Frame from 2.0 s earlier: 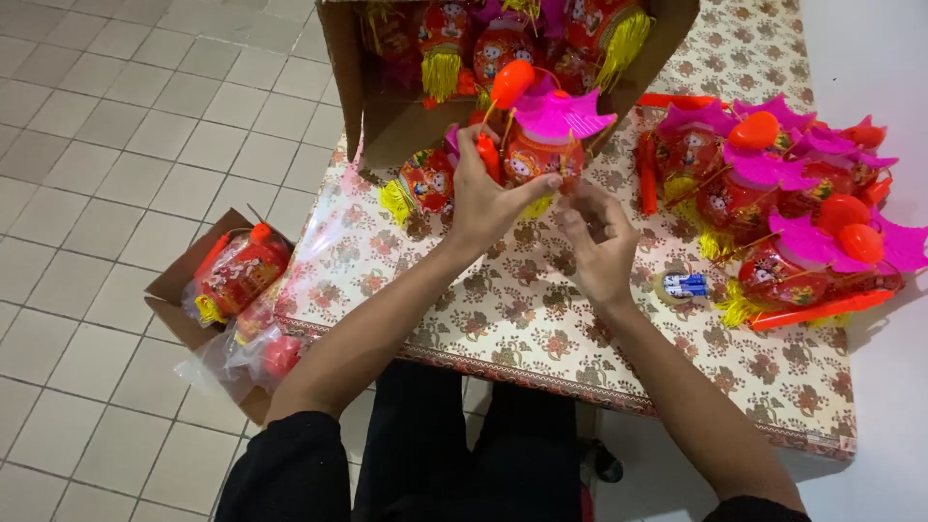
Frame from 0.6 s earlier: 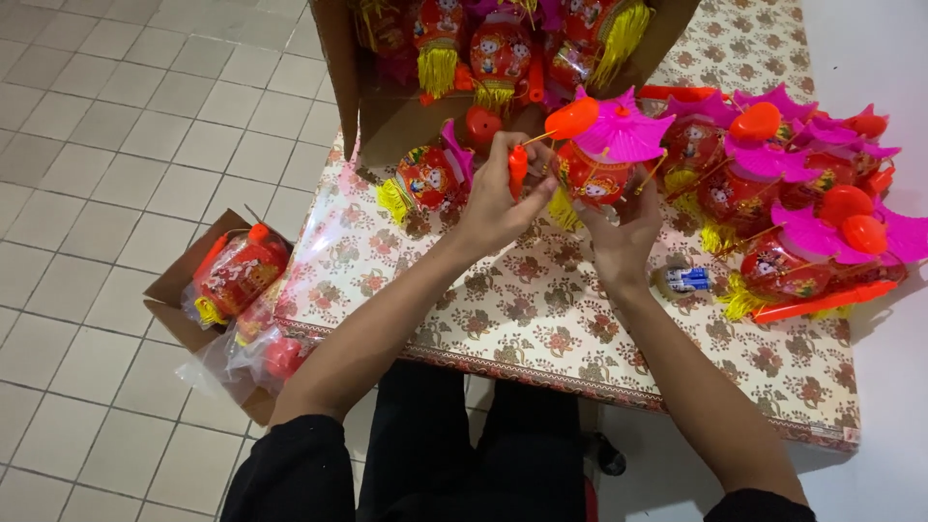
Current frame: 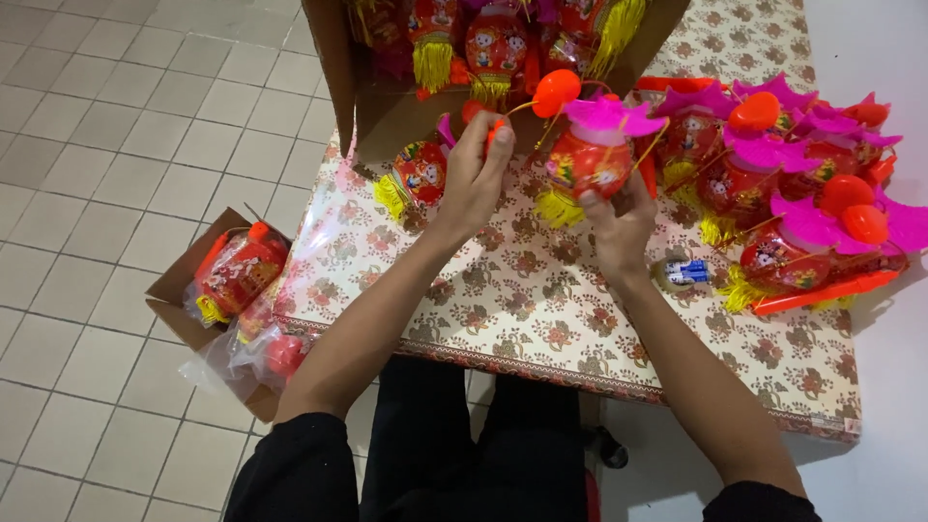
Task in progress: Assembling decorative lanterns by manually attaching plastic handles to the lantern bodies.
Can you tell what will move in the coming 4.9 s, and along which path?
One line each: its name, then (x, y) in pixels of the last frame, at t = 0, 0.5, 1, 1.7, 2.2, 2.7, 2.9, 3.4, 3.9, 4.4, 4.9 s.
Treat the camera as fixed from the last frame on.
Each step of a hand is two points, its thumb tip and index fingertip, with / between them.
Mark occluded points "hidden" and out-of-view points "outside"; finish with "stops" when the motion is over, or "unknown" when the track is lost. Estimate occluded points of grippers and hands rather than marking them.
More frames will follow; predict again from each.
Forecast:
red lantern with pink roof and yellow tassel: (592, 158) (579, 168) (530, 115) (568, 151) (584, 161) (581, 161) (582, 160) (572, 165) stops
orange plastic handle tube: (493, 145) (519, 188) (495, 174) (524, 196) (509, 192) (521, 212) (555, 214) (562, 209) (554, 183) (573, 198) (563, 203)
left hand: (504, 130)/(517, 139) (562, 195)/(527, 150) (503, 134)/(491, 110) (551, 175)/(519, 151) (529, 161)/(522, 148) (523, 149)/(532, 153) (538, 157)/(544, 155) (539, 159)/(546, 151) (535, 153)/(545, 138) (535, 152)/(534, 153) (543, 156)/(537, 156)
right hand: (571, 190)/(600, 152) (572, 208)/(583, 159) (546, 214)/(544, 210) (594, 194)/(615, 155) (584, 188)/(635, 150) (579, 177)/(635, 149) (574, 177)/(629, 146) (596, 189)/(596, 177) (565, 198)/(558, 222) (555, 202)/(577, 185) (552, 211)/(570, 197)

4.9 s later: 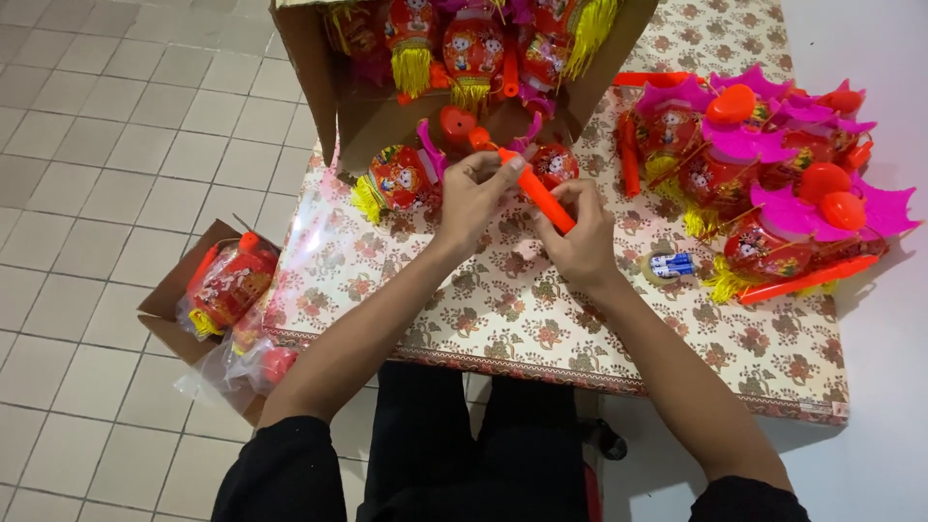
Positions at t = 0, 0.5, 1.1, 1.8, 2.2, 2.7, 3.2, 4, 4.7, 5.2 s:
orange plastic handle tube: (547, 203) (546, 204) (548, 206) (561, 207) (568, 208) (549, 208) (533, 220) (533, 224) (534, 235) (537, 242)
blue and white battery: (670, 261) (670, 261) (670, 261) (670, 261) (670, 261) (670, 261) (670, 261) (618, 239) (557, 240) (563, 249)
left hand: (524, 158)/(519, 157) (529, 164)/(521, 165) (534, 173)/(516, 179) (510, 152)/(500, 170) (503, 167)/(520, 189) (535, 179)/(531, 195) (529, 190)/(525, 200) (528, 191)/(525, 200) (530, 193)/(527, 208) (533, 200)/(529, 216)
right hand: (536, 211)/(554, 196) (545, 211)/(554, 197) (537, 217)/(548, 197) (542, 213)/(560, 197) (555, 208)/(557, 179) (538, 212)/(555, 188) (684, 257)/(710, 252) (614, 243)/(658, 230) (553, 242)/(561, 248) (563, 256)/(565, 256)

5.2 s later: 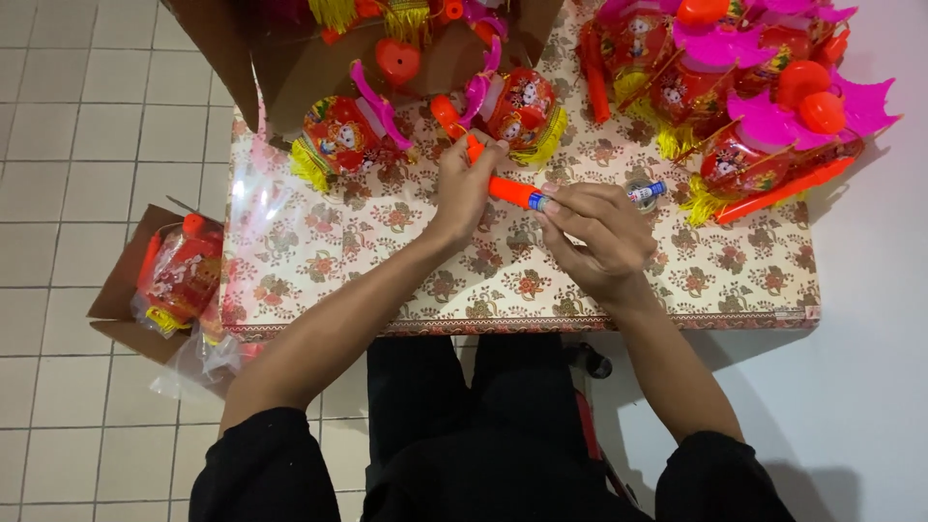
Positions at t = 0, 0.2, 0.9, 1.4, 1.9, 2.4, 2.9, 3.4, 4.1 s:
orange plastic handle tube: (508, 190) (509, 190) (508, 187) (499, 184) (521, 136) (530, 132) (524, 139) (522, 138) (525, 146)
blue and white battery: (647, 191) (647, 191) (633, 185) (525, 190) (570, 115) (514, 109) (502, 120) hidden hidden
left hand: (498, 144)/(495, 162) (496, 143)/(494, 160) (500, 143)/(496, 160) (490, 137)/(490, 155) (456, 115)/(488, 127) (479, 105)/(488, 95) (493, 108)/(496, 109) (507, 120)/(501, 127) (508, 126)/(512, 114)
right hand: (539, 211)/(542, 211) (568, 198)/(567, 206) (639, 190)/(653, 175) (518, 198)/(521, 192) (538, 134)/(520, 112) (516, 137)/(520, 97) (511, 144)/(518, 115) (516, 145)/(521, 126) (504, 143)/(515, 127)

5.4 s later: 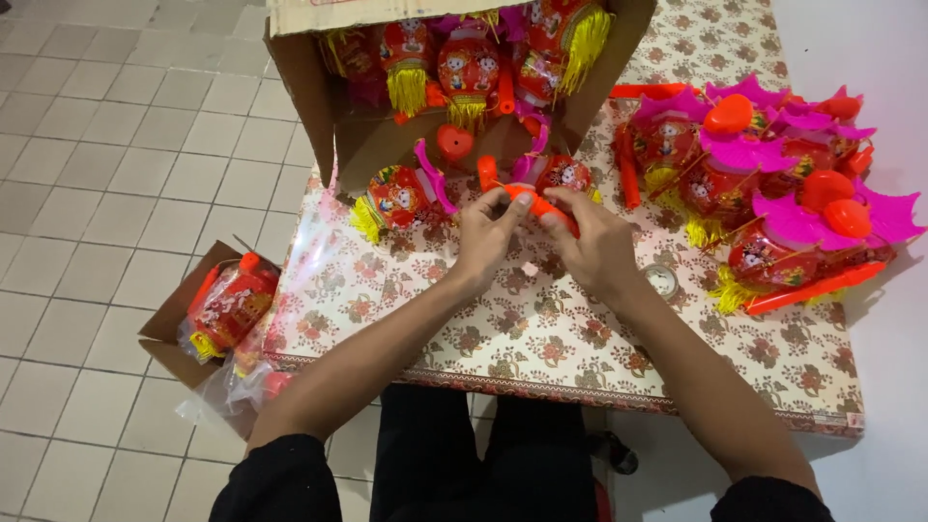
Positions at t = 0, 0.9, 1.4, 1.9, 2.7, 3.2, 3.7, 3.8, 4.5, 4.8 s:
red lantern with pink roof and yellow tassel: (561, 178) (561, 178) (561, 178) (561, 178) (561, 178) (573, 189) (591, 172) (600, 172) (619, 170) (622, 170)
orange plastic handle tube: (552, 213) (543, 213) (557, 231) (552, 226) (560, 237) (515, 239) (503, 230) (513, 224) (510, 194) (510, 200)
left hand: (538, 193)/(535, 210) (540, 194)/(538, 209) (537, 198)/(540, 201) (534, 204)/(543, 193) (542, 206)/(550, 182) (510, 185)/(532, 172) (520, 189)/(511, 153) (521, 187)/(509, 156) (523, 200)/(512, 149) (532, 201)/(525, 161)
right hand: (543, 216)/(548, 193) (553, 210)/(539, 216) (564, 205)/(540, 220) (560, 215)/(540, 237) (563, 213)/(544, 230) (577, 193)/(590, 163) (584, 184)/(615, 148) (593, 187)/(617, 150) (639, 189)/(637, 157) (639, 192)/(634, 163)

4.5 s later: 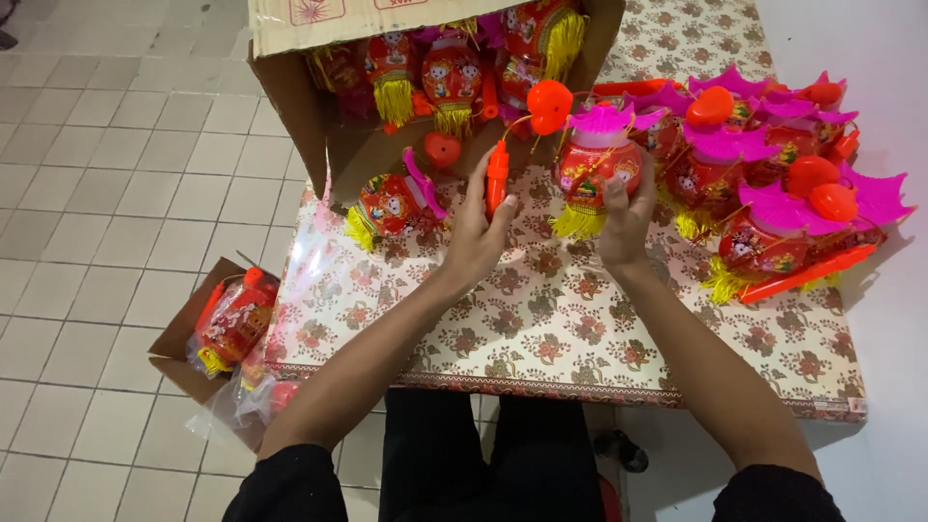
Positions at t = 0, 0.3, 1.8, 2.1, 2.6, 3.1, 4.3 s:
red lantern with pink roof and yellow tassel: (599, 167) (602, 167) (557, 167) (545, 175) (545, 167) stops
orange plastic handle tube: (496, 196) (496, 201) (479, 209) (493, 228) (524, 232) (525, 210) (533, 222)
left hand: (508, 201)/(495, 153) (517, 201)/(509, 163) (479, 180)/(497, 181) (497, 190)/(510, 185) (518, 193)/(518, 176) (518, 186)/(528, 168) (518, 189)/(504, 182)
right hand: (621, 184)/(619, 154) (622, 187)/(617, 159) (530, 205)/(582, 153) (522, 215)/(568, 153) (555, 202)/(560, 174) (531, 221)/(513, 227) (512, 231)/(523, 207)

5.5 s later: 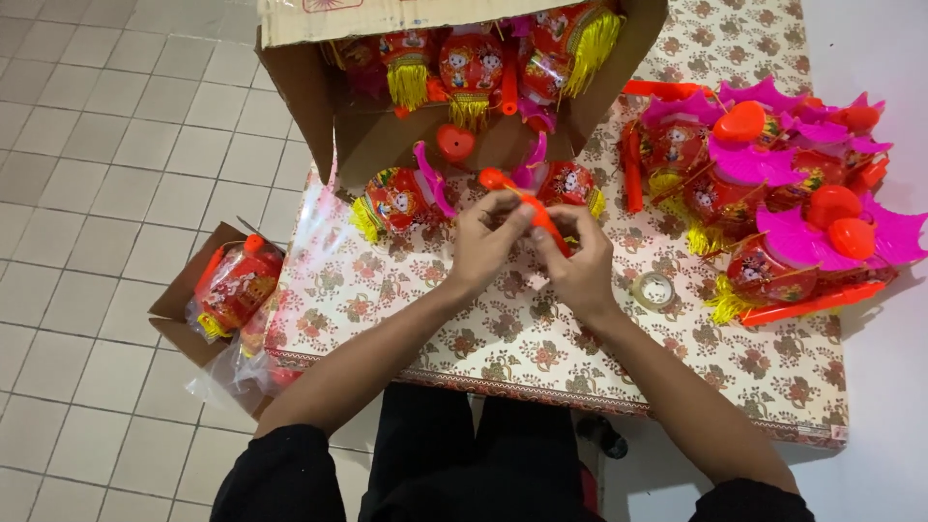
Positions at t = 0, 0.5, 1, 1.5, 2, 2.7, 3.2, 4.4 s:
orange plastic handle tube: (550, 232) (549, 233) (549, 231) (542, 227) (651, 213) (675, 295) (677, 304) (680, 304)
blue and white battery: hidden hidden hidden (536, 218) (649, 202) (658, 284) stops
left hand: (542, 210)/(534, 200) (541, 213)/(523, 199) (539, 209)/(551, 201) (531, 202)/(513, 198) (526, 207)/(512, 198) (532, 213)/(527, 206) stops
right hand: (533, 225)/(544, 211) (530, 222)/(542, 213) (539, 222)/(547, 212) (536, 236)/(542, 222) (661, 214)/(656, 197) (666, 298)/(660, 280) (667, 311)/(675, 294) (671, 309)/(671, 294)

